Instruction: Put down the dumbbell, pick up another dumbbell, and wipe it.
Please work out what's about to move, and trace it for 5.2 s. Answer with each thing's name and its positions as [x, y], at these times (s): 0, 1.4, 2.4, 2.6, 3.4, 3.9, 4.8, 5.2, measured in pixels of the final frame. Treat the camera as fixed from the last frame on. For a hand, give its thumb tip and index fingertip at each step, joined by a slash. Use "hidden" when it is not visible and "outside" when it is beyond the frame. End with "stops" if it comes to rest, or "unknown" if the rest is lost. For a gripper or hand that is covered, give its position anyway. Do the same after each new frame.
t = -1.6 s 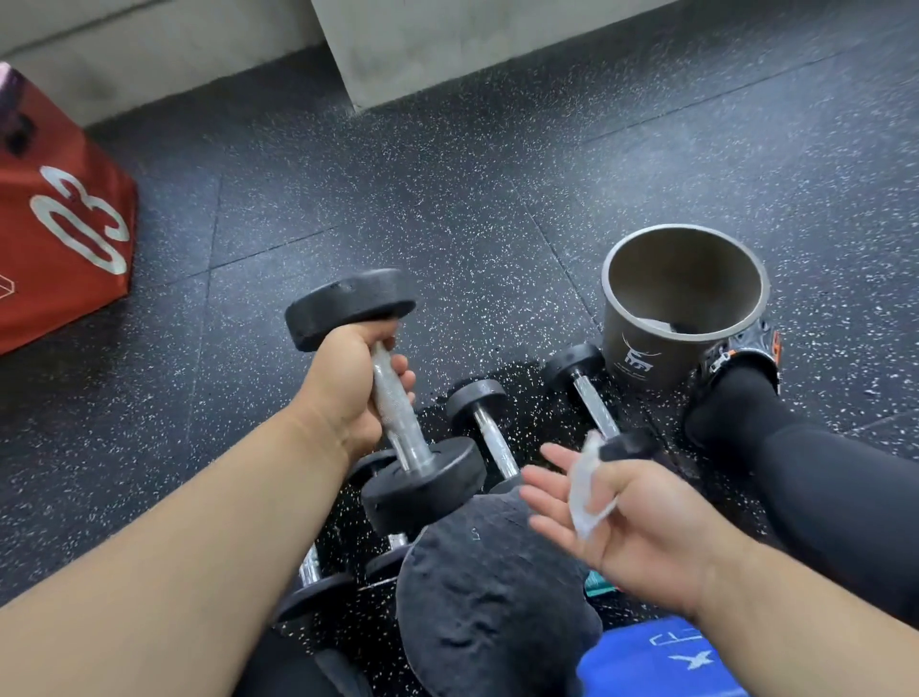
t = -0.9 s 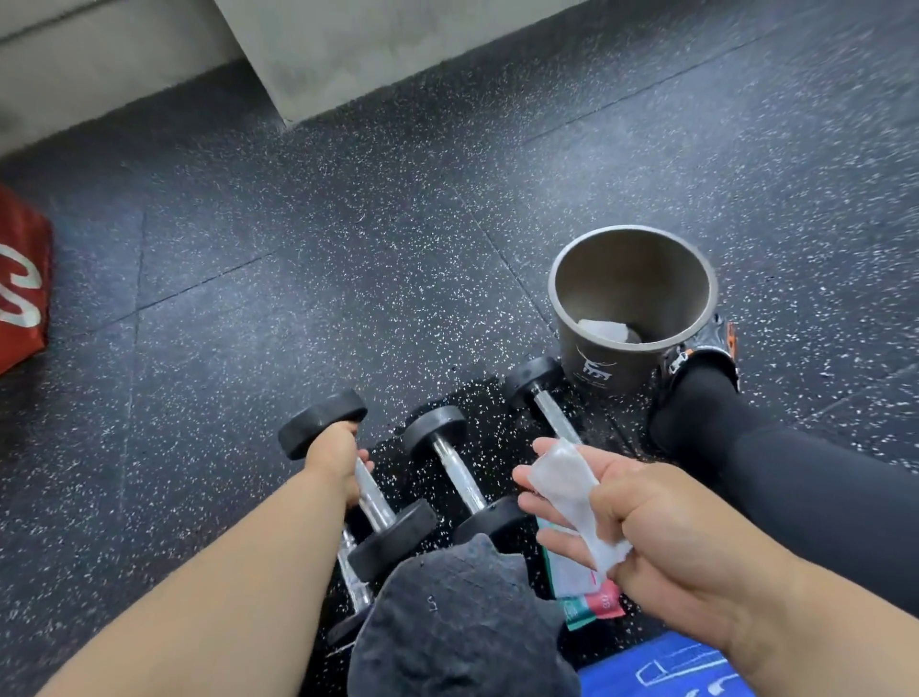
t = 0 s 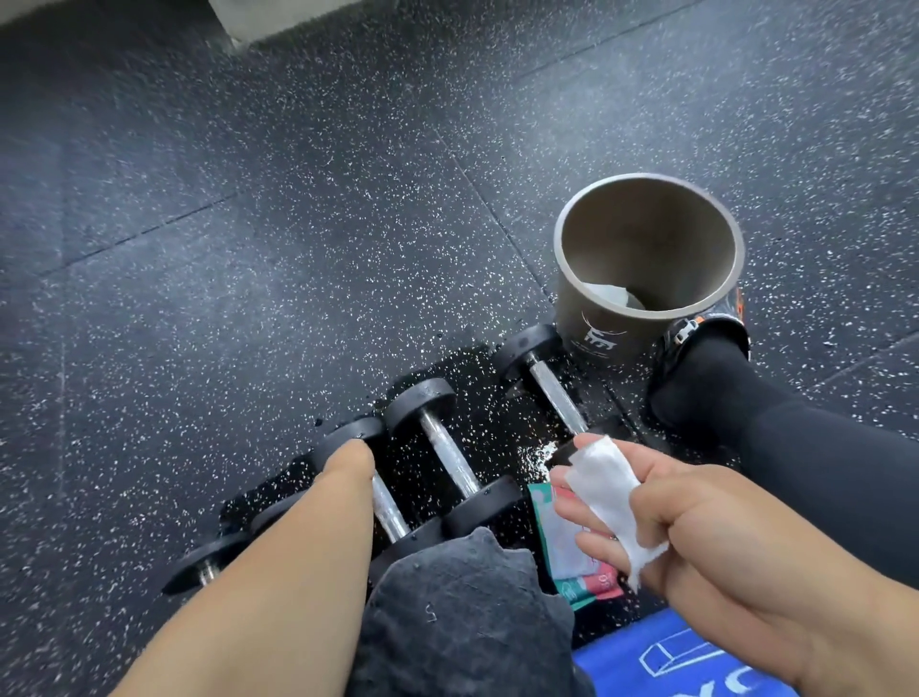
black dumbbell with chrome handle: [449, 456] [459, 458] [481, 437] [481, 436] outside outside outside outside
white wet wipe: [613, 496] [615, 498] [631, 508] [646, 536] [532, 620] [378, 656] hidden hidden
left hand: [361, 454]/[357, 464] [455, 388]/[407, 377] [433, 380]/[422, 365] [380, 338]/[357, 314] outside/[330, 583] outside/[347, 607] outside/[338, 561] outside/[353, 570]
right hand: [637, 547]/[567, 459] [606, 551]/[554, 478] [666, 553]/[602, 483] [673, 585]/[598, 515] [586, 639]/[499, 564] [376, 662]/[348, 625] outside/[279, 628] outside/[267, 630]

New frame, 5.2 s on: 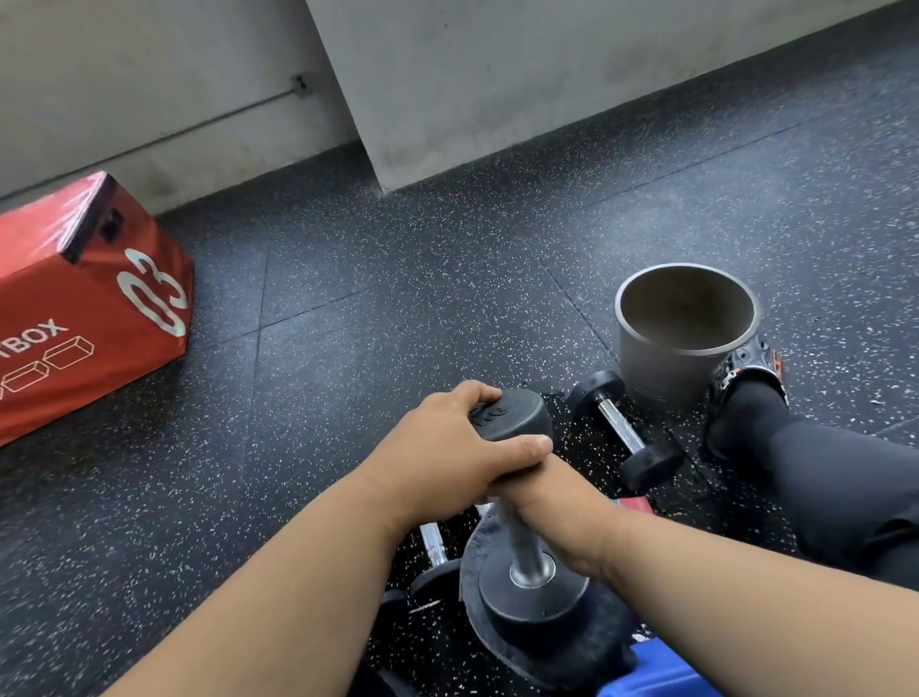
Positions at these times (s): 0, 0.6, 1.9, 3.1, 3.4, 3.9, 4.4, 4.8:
black dumbbell with chrome handle: [523, 529] [526, 535] [523, 534] [509, 526] [509, 529] [503, 524] stops
white wet wipe: hidden hidden hidden [497, 487] [500, 489] [501, 499] [496, 492] [510, 515]
left hand: [550, 447]/[512, 397] [560, 445]/[516, 395] [560, 447]/[515, 401] [537, 440]/[491, 399] [536, 438]/[488, 397] [536, 436]/[488, 398] [530, 427]/[481, 397] [535, 428]/[486, 395]
right hand: [481, 492]/[459, 449] [475, 481]/[468, 430] [474, 503]/[460, 498] [470, 510]/[484, 510] [480, 523]/[481, 500] [483, 541]/[473, 506] [477, 511]/[489, 511] [502, 546]/[512, 545]

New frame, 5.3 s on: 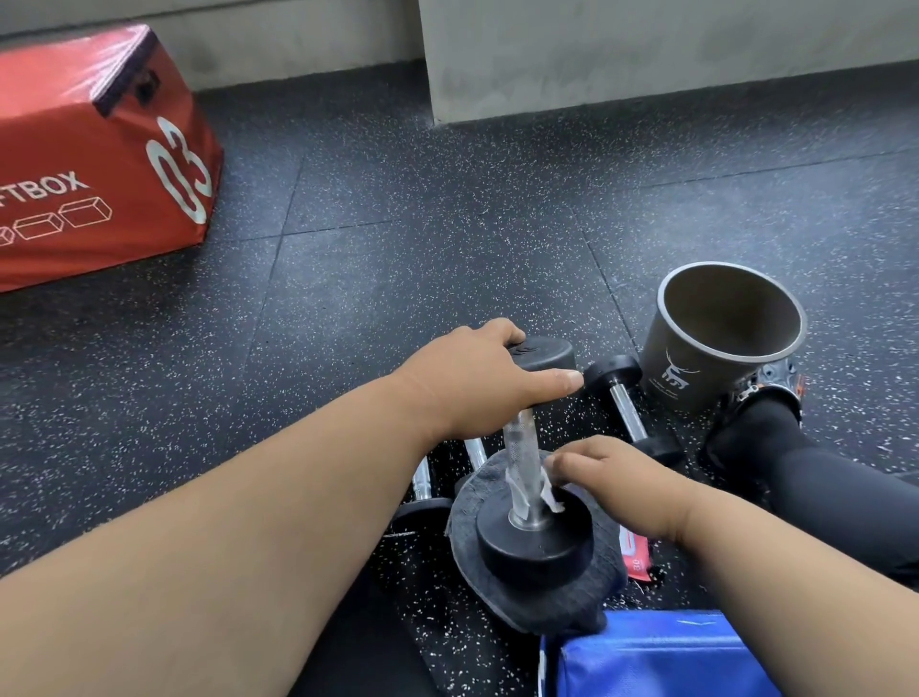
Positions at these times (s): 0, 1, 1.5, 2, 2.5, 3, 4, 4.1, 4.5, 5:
white wet wipe: [531, 496] [531, 500] [514, 502] [499, 526] [530, 508] [510, 499] [505, 523] [507, 523] [524, 510] [519, 512]
right hand: [547, 464]/[550, 491] [529, 502]/[530, 489] [507, 515]/[519, 497] [485, 502]/[497, 474] [544, 514]/[548, 464] [532, 524]/[504, 469] [482, 507]/[499, 475] [487, 510]/[501, 476] [528, 533]/[517, 475] [532, 525]/[524, 465]

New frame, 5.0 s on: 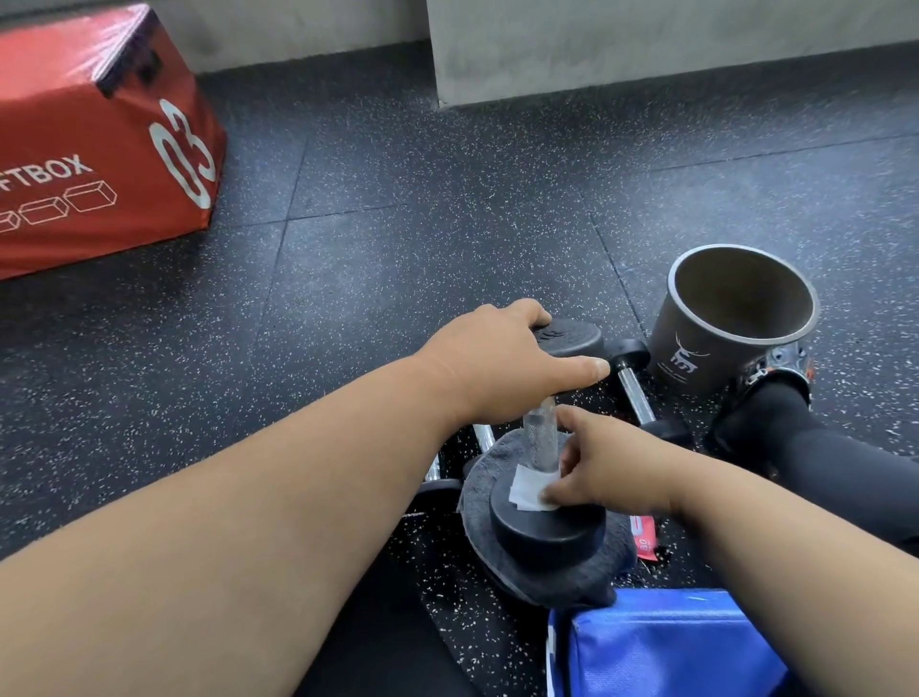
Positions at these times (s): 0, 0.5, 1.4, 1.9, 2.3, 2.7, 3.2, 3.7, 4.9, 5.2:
black dumbbell with chrome handle: [541, 443] [543, 442] [573, 442] [619, 466] [577, 469] [588, 434] [587, 334] [559, 399] [567, 405] [567, 405]
white wet wipe: [533, 489] [534, 481] [593, 416] [617, 408] [638, 402] [659, 396] [699, 378] [683, 390] [690, 383] [669, 395]
left hand: [606, 365]/[550, 322] [604, 363]/[553, 325] [603, 362]/[560, 319] [632, 423]/[551, 273] [575, 435]/[553, 434] [576, 371]/[579, 389] [575, 295]/[574, 301] [557, 380]/[557, 379] [648, 369]/[623, 326] [632, 366]/[622, 360]
right hand: [545, 501]/[537, 443] [539, 505]/[508, 430] [579, 423]/[570, 388] [566, 466]/[557, 480] [583, 463]/[556, 456] [685, 409]/[660, 375] [710, 394]/[699, 365] [700, 408]/[689, 373] [717, 391]/[705, 372] [701, 402]/[688, 384]

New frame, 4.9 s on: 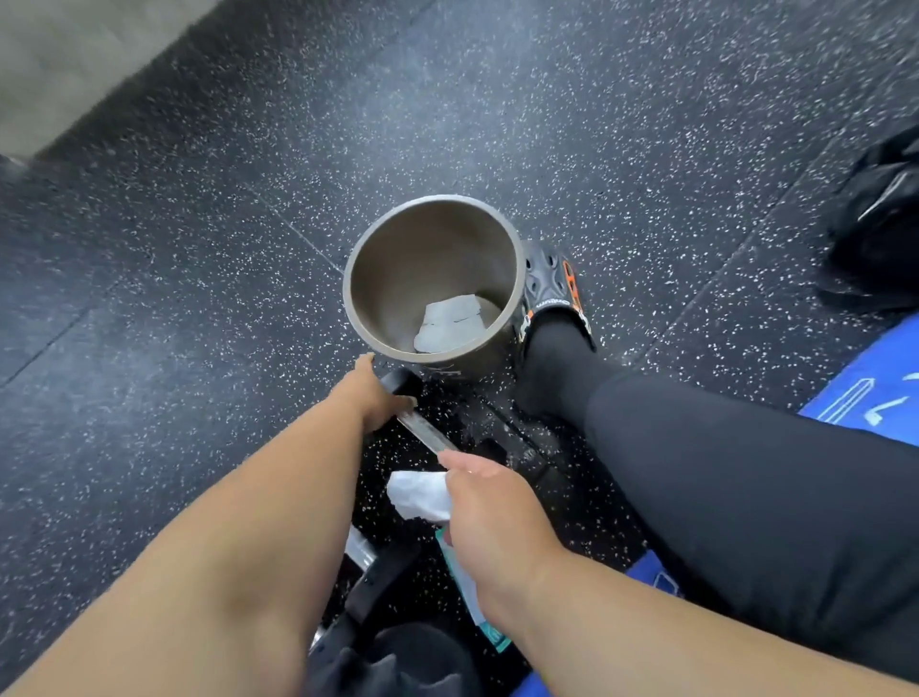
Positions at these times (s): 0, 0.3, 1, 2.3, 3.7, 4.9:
smaller black dumbbell with chrome handle: [427, 433] [429, 438] [296, 495] outside outside outside
white wet wipe: [419, 494] [415, 511] [388, 476] hidden hidden outside
left hand: [417, 405]/[368, 360] [402, 408]/[394, 399] [224, 485]/[198, 479] outside outside outside
right hand: [454, 484]/[434, 453] [454, 490]/[432, 466] [399, 500]/[380, 455] outside outside outside

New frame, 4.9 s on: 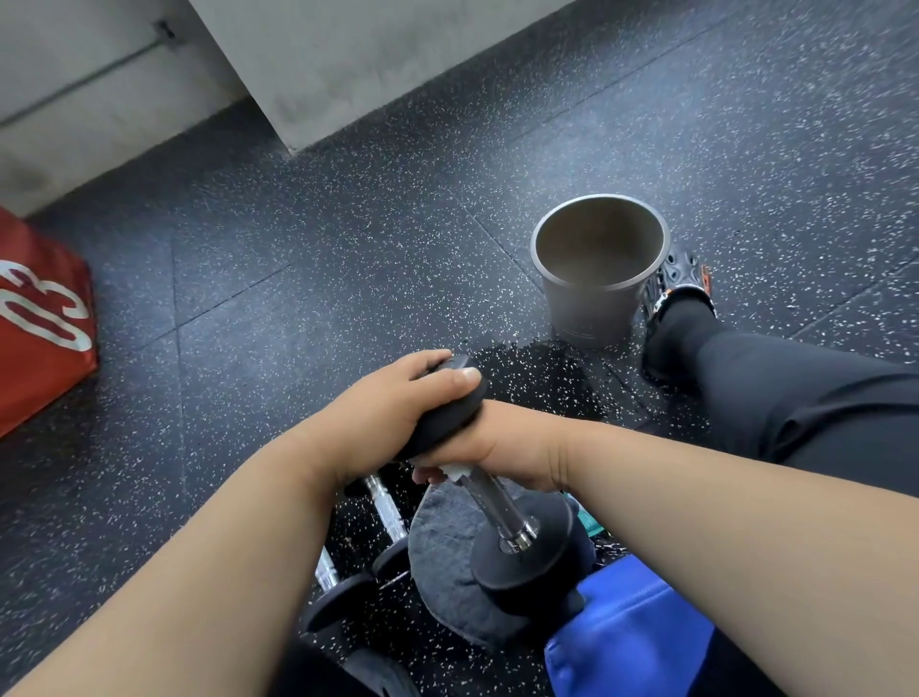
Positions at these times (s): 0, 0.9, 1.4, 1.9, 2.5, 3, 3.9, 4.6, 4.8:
smaller black dumbbell with chrome handle: [490, 497] [483, 502] [473, 501] [470, 496] [466, 494] [466, 495] stops
white wet wipe: [457, 470] [461, 458] [446, 460] [464, 466] [474, 486] [465, 478] [464, 495] [502, 521] [492, 525]
left hand: [479, 375]/[470, 349] [464, 380]/[456, 362] [455, 378]/[448, 366] [458, 382]/[447, 364] [452, 382]/[438, 375] [457, 382]/[445, 383] [450, 381]/[439, 388] stops
right hand: [419, 465]/[413, 465] [431, 467]/[427, 463] [407, 486]/[424, 491] [437, 495]/[442, 482] [458, 519]/[494, 519] [432, 516]/[461, 526] [460, 496]/[451, 466] [517, 521]/[525, 499] [499, 519]/[512, 501]

